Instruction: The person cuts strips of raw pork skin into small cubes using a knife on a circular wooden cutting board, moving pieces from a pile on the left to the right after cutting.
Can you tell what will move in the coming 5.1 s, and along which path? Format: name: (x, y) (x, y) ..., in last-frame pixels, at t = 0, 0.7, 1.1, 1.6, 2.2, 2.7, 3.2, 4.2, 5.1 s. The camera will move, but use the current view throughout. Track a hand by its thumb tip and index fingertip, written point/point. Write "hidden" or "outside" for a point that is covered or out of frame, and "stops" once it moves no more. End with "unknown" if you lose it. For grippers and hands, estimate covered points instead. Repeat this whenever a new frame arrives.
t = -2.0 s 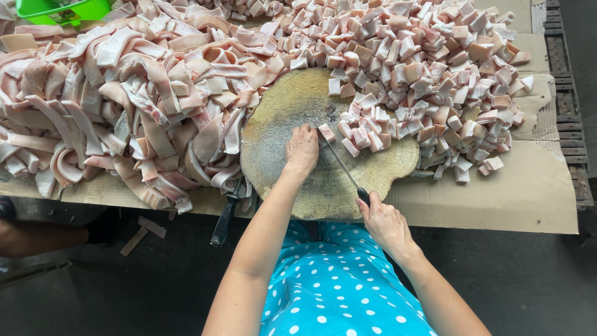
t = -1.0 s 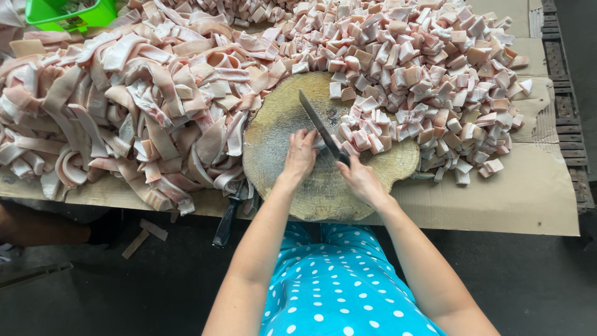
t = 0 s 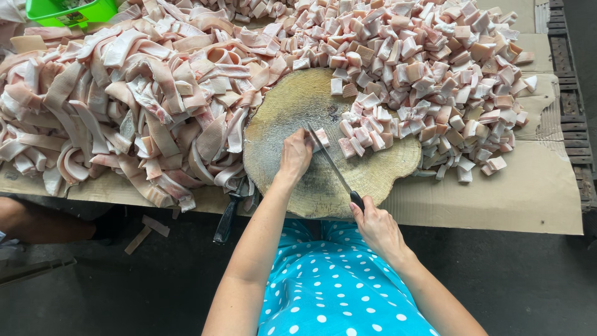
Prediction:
black-handled kitchen knife: (337, 170) (314, 134) (312, 116) (338, 124) (318, 177) (285, 148) (351, 132) (343, 143) (332, 161)
short pork skin strip: (314, 140) (314, 139) (312, 146) (291, 142) (285, 146) (282, 156) (330, 123) hidden hidden
left hand: (307, 137)/(309, 137) (311, 140)/(310, 138) (303, 143)/(307, 138) (274, 141)/(281, 135) (279, 154)/(279, 149) (277, 155)/(278, 153) (329, 123)/(329, 103) (292, 130)/(296, 132) (303, 140)/(306, 135)
right hand: (352, 205)/(362, 207) (328, 169)/(339, 168) (326, 147)/(335, 151) (353, 163)/(362, 164) (342, 207)/(355, 202) (307, 174)/(319, 169) (361, 172)/(368, 177) (355, 177)/(367, 180) (348, 197)/(360, 194)

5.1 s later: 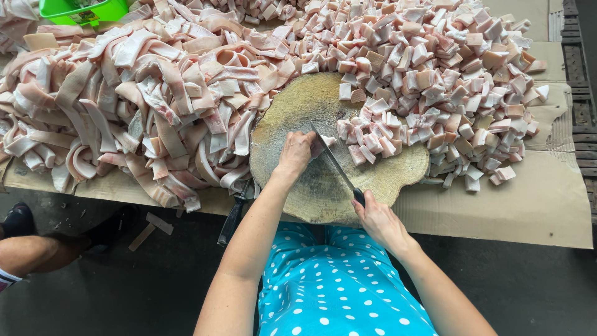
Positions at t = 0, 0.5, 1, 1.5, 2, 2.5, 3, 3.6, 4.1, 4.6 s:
black-handled kitchen knife: (338, 166) (308, 125) (341, 135) (336, 167) (313, 130) (312, 138) (330, 148) (337, 164) (323, 168) (311, 155)
pork skin strip with red patch: (319, 146) (315, 148) (306, 146) (314, 141) (314, 142) (301, 147) (312, 154) (316, 161) (304, 143) (302, 146)
left hand: (309, 144)/(313, 138) (314, 149)/(316, 142) (296, 140)/(296, 132) (304, 137)/(305, 134) (311, 142)/(310, 136) (287, 135)/(293, 131) (305, 147)/(302, 142) (313, 155)/(307, 151) (293, 137)/(294, 135) (291, 141)/(292, 141)
right hand: (354, 202)/(366, 199) (323, 157)/(335, 155) (354, 173)/(365, 170) (352, 205)/(364, 203) (328, 164)/(339, 162) (329, 171)/(340, 168) (346, 182)/(356, 184) (353, 200)/(364, 199) (338, 202)/(348, 205) (330, 192)/(341, 188)

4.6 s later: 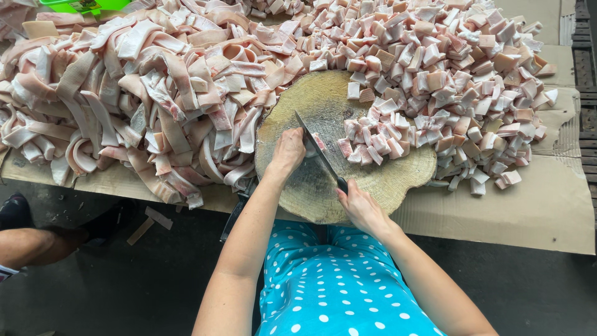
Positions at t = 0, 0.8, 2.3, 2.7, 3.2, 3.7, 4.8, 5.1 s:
black-handled kitchen knife: (321, 154) (318, 143) (333, 167) (321, 148) (300, 112) (373, 124) (344, 151) (332, 156)
pork skin strip with red patch: (311, 145) (317, 160) (315, 136) (314, 139) (310, 134) (328, 135) hidden hidden
left hand: (300, 139)/(301, 139) (301, 138)/(303, 136) (307, 141)/(306, 137) (309, 142)/(312, 143) (308, 143)/(306, 141) (319, 139)/(321, 118) (297, 141)/(286, 149) (294, 143)/(288, 137)
right hand: (338, 191)/(350, 188) (334, 178)/(346, 177) (349, 205)/(361, 204) (333, 182)/(345, 180) (314, 147)/(325, 147) (371, 160)/(372, 169) (357, 185)/(362, 194) (348, 195)/(357, 195)

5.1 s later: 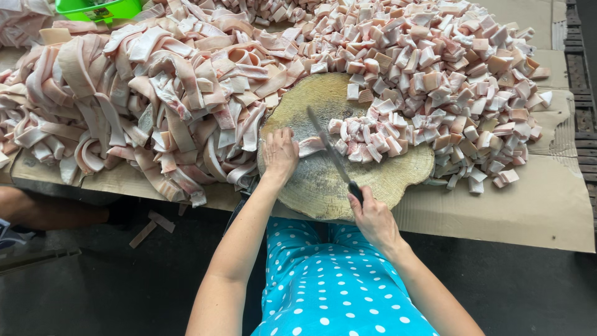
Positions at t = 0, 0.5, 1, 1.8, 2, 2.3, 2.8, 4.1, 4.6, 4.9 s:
black-handled kitchen knife: (335, 157) (337, 165) (321, 144) (326, 144) (339, 147) (342, 146) (330, 133) (299, 124) (350, 125) (334, 158)
pinkish pork skin strip: (306, 147) (313, 142) (311, 142) (310, 136) (313, 138) (316, 136) (321, 149) (302, 137) (298, 143) (310, 141)
left hand: (297, 144)/(291, 138) (313, 144)/(310, 136) (310, 144)/(311, 144) (303, 139)/(305, 132) (309, 146)/(308, 120) (313, 147)/(308, 126) (315, 155)/(317, 146) (302, 139)/(302, 137) (278, 133)/(272, 119) (305, 141)/(302, 141)
right hand: (351, 195)/(360, 195) (353, 201)/(364, 198) (337, 177)/(349, 174) (344, 178)/(355, 176) (354, 182)/(366, 182) (356, 181)/(367, 182) (343, 164)/(355, 163) (312, 148)/(323, 147) (359, 162)/(366, 165) (350, 193)/(360, 196)

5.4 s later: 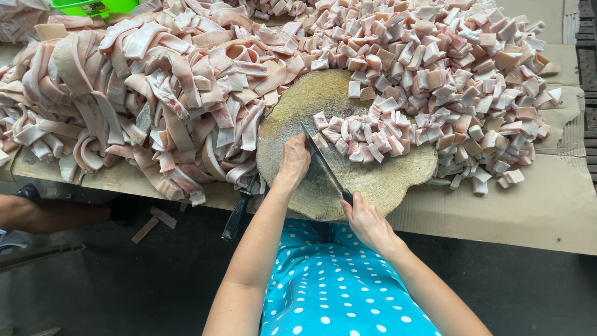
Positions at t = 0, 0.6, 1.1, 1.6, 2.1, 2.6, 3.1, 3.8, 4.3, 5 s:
black-handled kitchen knife: (326, 166) (304, 128) (341, 132) (327, 156) (368, 135) (351, 142) (366, 138) (350, 149) (351, 156) (330, 131)
flat pale pork skin strip: hidden hidden hidden hidden hidden (315, 145) (320, 151) (323, 140) stops
white rectangular pork skin strip: hidden hidden hidden hidden hidden hidden (295, 135) (272, 144) stops
left hand: (302, 145)/(304, 142) (305, 148)/(307, 143) (300, 141)/(298, 131) (249, 125)/(250, 121) (248, 128)/(239, 130) (306, 159)/(305, 133) (300, 144)/(290, 139) (315, 152)/(315, 134) (329, 146)/(326, 131) (324, 139)/(326, 138)
right hand: (342, 202)/(354, 199) (319, 160)/(331, 161) (359, 163)/(361, 166) (344, 191)/(354, 191) (378, 169)/(389, 172) (362, 179)/(372, 181) (376, 172)/(386, 174) (366, 188)/(372, 191) (367, 191)/(378, 193) (343, 167)/(356, 166)

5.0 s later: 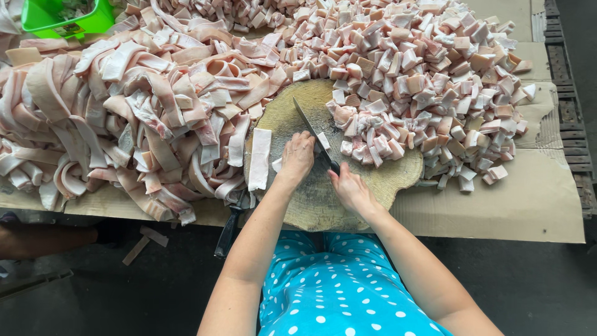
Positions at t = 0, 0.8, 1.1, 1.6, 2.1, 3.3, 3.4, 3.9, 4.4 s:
black-handled kitchen knife: (316, 137) (347, 138) (335, 161) (312, 122) (317, 116) (301, 116) (308, 114) (312, 158) (291, 121)
flat pale pork skin strip: (310, 147) (313, 140) (313, 135) (315, 136) (306, 140) (299, 143) stops
left hand: (311, 145)/(313, 145) (308, 153)/(304, 137) (305, 142)/(308, 133) (310, 136)/(312, 137) (300, 148)/(297, 128) (297, 153)/(293, 128) (288, 157)/(282, 130) (290, 141)/(292, 138) (291, 143)/(293, 140)
right hand: (331, 172)/(344, 171) (359, 171)/(369, 170) (351, 196)/(364, 196) (327, 155)/(336, 158) (334, 152)/(344, 157) (316, 142)/(324, 148) (322, 148)/(332, 150) (326, 191)/(339, 189) (307, 152)/(319, 153)

